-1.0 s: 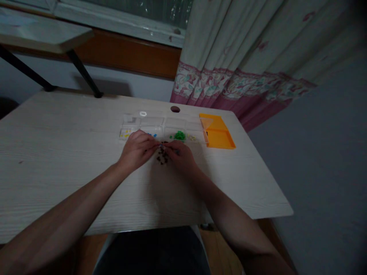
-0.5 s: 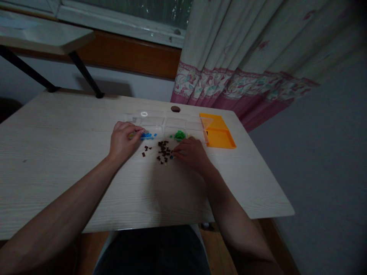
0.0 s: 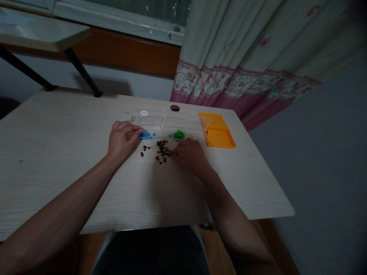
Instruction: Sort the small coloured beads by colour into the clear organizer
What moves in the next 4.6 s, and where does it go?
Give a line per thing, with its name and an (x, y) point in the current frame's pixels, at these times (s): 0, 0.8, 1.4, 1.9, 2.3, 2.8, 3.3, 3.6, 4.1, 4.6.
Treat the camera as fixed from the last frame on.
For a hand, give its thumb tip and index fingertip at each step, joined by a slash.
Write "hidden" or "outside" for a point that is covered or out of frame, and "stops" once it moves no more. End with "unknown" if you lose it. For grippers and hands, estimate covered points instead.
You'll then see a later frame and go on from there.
small blue bead: hidden hidden (168, 146) (163, 148) (157, 141) (144, 131) (143, 132) (143, 133) hidden hidden
left hand: (141, 130)/(142, 131) (142, 131)/(142, 131) (157, 146)/(160, 141) (162, 151)/(162, 147) (156, 143)/(157, 142) (142, 130)/(142, 131) (141, 130)/(143, 131) (141, 130)/(143, 128) (160, 149)/(165, 144) (161, 149)/(165, 146)
right hand: (174, 155)/(173, 154) (176, 146)/(175, 148) (170, 145)/(170, 146) (165, 147)/(165, 148) (171, 143)/(169, 144) (173, 151)/(174, 150) (174, 149)/(174, 151) (174, 146)/(174, 147) (169, 146)/(169, 147) (166, 147)/(166, 149)

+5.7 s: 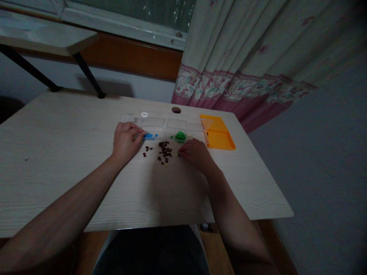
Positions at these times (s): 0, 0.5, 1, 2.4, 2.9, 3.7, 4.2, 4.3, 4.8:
small brown bead: hidden hidden hidden hidden hidden (169, 152) (169, 150) (170, 150) (214, 133)
left hand: (144, 133)/(144, 133) (144, 132)/(145, 132) (161, 152)/(167, 147) (142, 132)/(142, 132) (144, 132)/(143, 132) (160, 163)/(161, 155) (161, 161)/(161, 158) (161, 160)/(161, 158) (160, 147)/(159, 148)
right hand: (180, 152)/(179, 153) (176, 147)/(175, 148) (166, 150)/(165, 150) (176, 147)/(172, 144) (176, 147)/(172, 145) (170, 155)/(168, 153) (171, 152)/(168, 151) (172, 150)/(169, 149) (215, 132)/(213, 130)

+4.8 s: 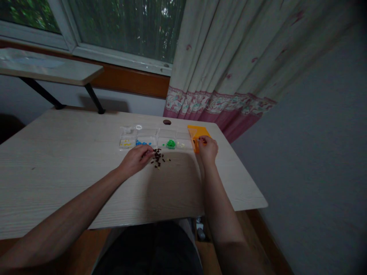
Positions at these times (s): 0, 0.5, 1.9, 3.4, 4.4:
right hand: (200, 139)/(199, 138) (203, 141)/(200, 139) (164, 150)/(163, 150) (196, 139)/(194, 137) (158, 156)/(156, 156)

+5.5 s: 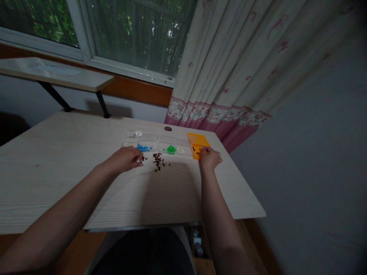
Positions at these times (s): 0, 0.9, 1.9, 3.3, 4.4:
left hand: (142, 164)/(140, 162) (154, 155)/(152, 159) (144, 151)/(144, 152) (147, 156)/(146, 158) (155, 155)/(154, 160)
right hand: (206, 149)/(204, 148) (161, 157)/(160, 153) (174, 148)/(172, 148) (190, 146)/(188, 144) (155, 160)/(152, 156)

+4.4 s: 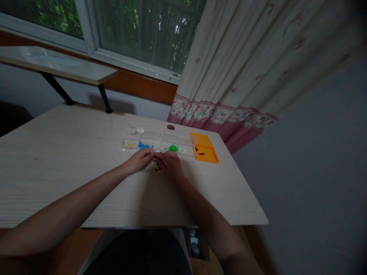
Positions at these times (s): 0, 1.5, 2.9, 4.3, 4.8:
left hand: (156, 154)/(155, 158) (150, 159)/(148, 160) (156, 153)/(154, 158) (149, 157)/(150, 157) (148, 157)/(148, 154)
right hand: (156, 159)/(153, 155) (204, 148)/(203, 151) (158, 158)/(157, 155) (205, 147)/(204, 149) (177, 149)/(176, 149)

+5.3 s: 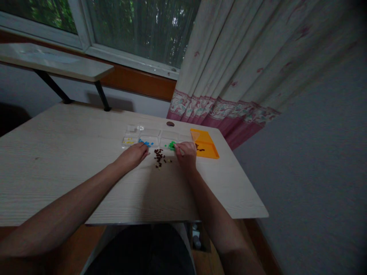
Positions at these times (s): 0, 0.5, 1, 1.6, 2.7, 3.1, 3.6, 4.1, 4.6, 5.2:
left hand: (149, 153)/(146, 155) (153, 150)/(151, 154) (156, 150)/(153, 157) (153, 159)/(155, 156) (155, 151)/(154, 154) (156, 150)/(154, 155) (155, 150)/(154, 156) (155, 161)/(160, 160) (156, 162)/(159, 160) (157, 161)/(156, 161)
right hand: (176, 146)/(174, 147) (158, 157)/(158, 153) (156, 156)/(156, 155) (192, 140)/(190, 140) (186, 142)/(184, 141) (158, 155)/(157, 150) (159, 153)/(158, 153) (190, 140)/(187, 140) (210, 139)/(207, 139) (206, 146)/(205, 146)

